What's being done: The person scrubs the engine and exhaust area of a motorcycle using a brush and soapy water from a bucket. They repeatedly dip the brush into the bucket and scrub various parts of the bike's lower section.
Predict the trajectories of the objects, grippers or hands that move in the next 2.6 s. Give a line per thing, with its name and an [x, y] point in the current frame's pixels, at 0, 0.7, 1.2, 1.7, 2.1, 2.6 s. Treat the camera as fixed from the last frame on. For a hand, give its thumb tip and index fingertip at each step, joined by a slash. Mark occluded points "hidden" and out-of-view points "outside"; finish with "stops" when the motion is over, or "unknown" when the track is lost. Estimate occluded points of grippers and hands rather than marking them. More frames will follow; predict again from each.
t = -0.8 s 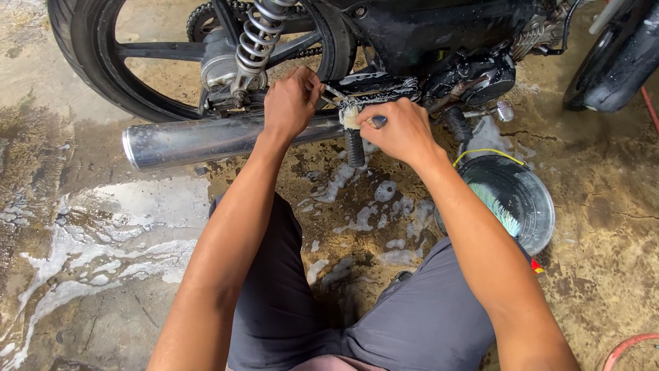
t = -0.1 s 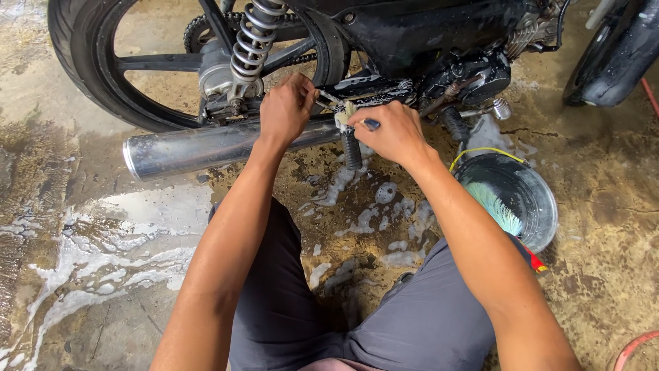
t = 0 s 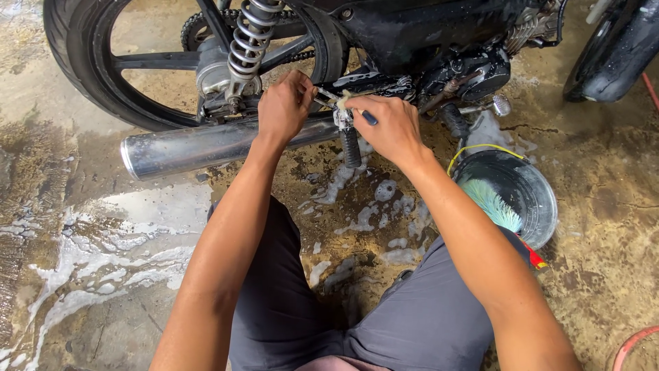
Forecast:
small paintbrush with dark blue handle: [356, 109] [355, 111] [360, 108] [352, 112] [364, 103] [392, 100]
left hand: [315, 90]/[310, 92] [314, 91]/[309, 93] [314, 90]/[309, 93] [314, 91]/[309, 93] [314, 91]/[308, 92] [330, 92]/[330, 89]
right hand: [358, 116]/[343, 112] [357, 117]/[344, 117] [361, 115]/[348, 117] [356, 114]/[343, 116] [365, 111]/[352, 109] [389, 108]/[380, 106]

